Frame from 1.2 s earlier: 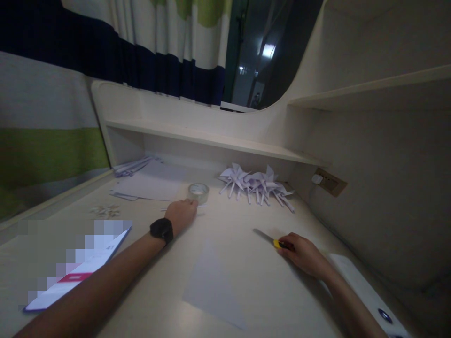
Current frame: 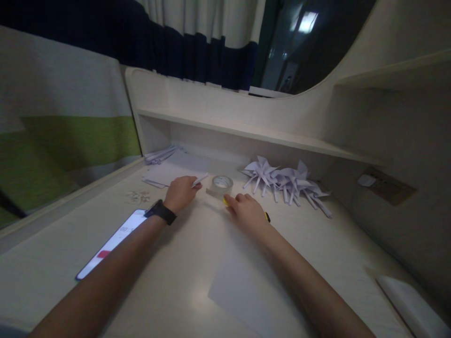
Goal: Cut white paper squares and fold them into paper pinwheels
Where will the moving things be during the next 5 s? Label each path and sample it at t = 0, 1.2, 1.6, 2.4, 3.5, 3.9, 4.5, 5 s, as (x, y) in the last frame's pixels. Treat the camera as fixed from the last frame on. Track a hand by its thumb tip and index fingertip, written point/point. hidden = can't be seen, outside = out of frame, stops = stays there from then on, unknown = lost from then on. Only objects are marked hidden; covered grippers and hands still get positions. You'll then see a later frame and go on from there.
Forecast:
yellow utility knife: (235, 204) (229, 197) (229, 196) (223, 184) (269, 210) (283, 226) (328, 264) (328, 264)
rolled white paper tube: (197, 181) (198, 181) (199, 181) (193, 178) (191, 172) (221, 200) (234, 222) (235, 225)
left hand: (200, 184)/(196, 186) (198, 184)/(195, 185) (198, 186)/(197, 186) (195, 182)/(193, 186) (202, 179)/(200, 179) (241, 213)/(238, 209) (248, 235)/(249, 233) (251, 238)/(252, 235)
right hand: (229, 208)/(226, 198) (224, 199)/(219, 191) (223, 197)/(219, 189) (219, 189)/(222, 179) (265, 212)/(267, 206) (276, 227)/(278, 224) (252, 226)/(251, 225) (254, 229)/(254, 233)

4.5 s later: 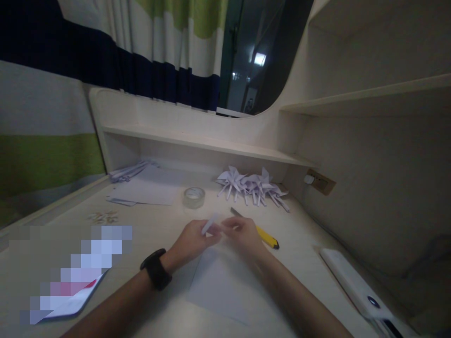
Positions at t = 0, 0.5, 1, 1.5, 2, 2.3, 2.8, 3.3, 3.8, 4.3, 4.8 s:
rolled white paper tube: (207, 226) (208, 228) (201, 230) (199, 246) (211, 220) (211, 218) (217, 232) (218, 227) (221, 224) (212, 222) (203, 241)
left hand: (220, 235)/(221, 233) (222, 237)/(224, 235) (219, 226)/(221, 235) (223, 236)/(224, 250) (214, 220)/(212, 234) (214, 219)/(211, 232) (218, 234)/(218, 240) (218, 229)/(223, 229) (225, 236)/(224, 230) (212, 223)/(206, 210) (207, 226)/(206, 239)
right hand: (222, 227)/(223, 226) (224, 229)/(225, 233) (245, 208)/(243, 210) (210, 222)/(215, 193) (220, 203)/(228, 190) (223, 202)/(234, 187) (225, 229)/(228, 208) (226, 224)/(237, 204) (225, 225)/(237, 203) (226, 230)/(230, 206) (221, 242)/(218, 214)

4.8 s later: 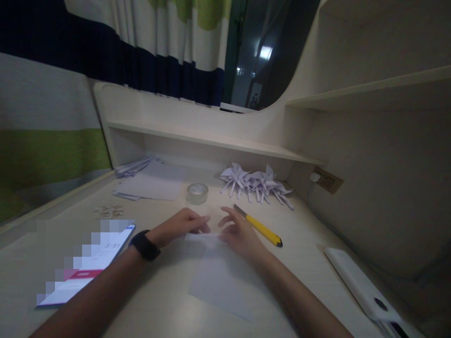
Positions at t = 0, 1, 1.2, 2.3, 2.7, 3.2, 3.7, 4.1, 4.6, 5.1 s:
rolled white paper tube: (206, 236) (215, 229) (215, 226) (217, 221) stops
left hand: (211, 221)/(209, 234) (212, 232)/(214, 235) (212, 226)/(215, 230) (210, 226)/(212, 221) (211, 222)/(214, 223) (212, 219)/(215, 220) (213, 220)/(216, 219) (212, 219)/(215, 216) (211, 221)/(215, 218) (211, 224)/(214, 221)
right hand: (224, 238)/(222, 210) (225, 228)/(227, 211) (226, 229)/(228, 211) (228, 226)/(230, 213) (230, 222)/(233, 208) (232, 222)/(234, 208) (231, 218)/(235, 209) (233, 219)/(236, 207) (233, 222)/(236, 211) (232, 224)/(234, 213)

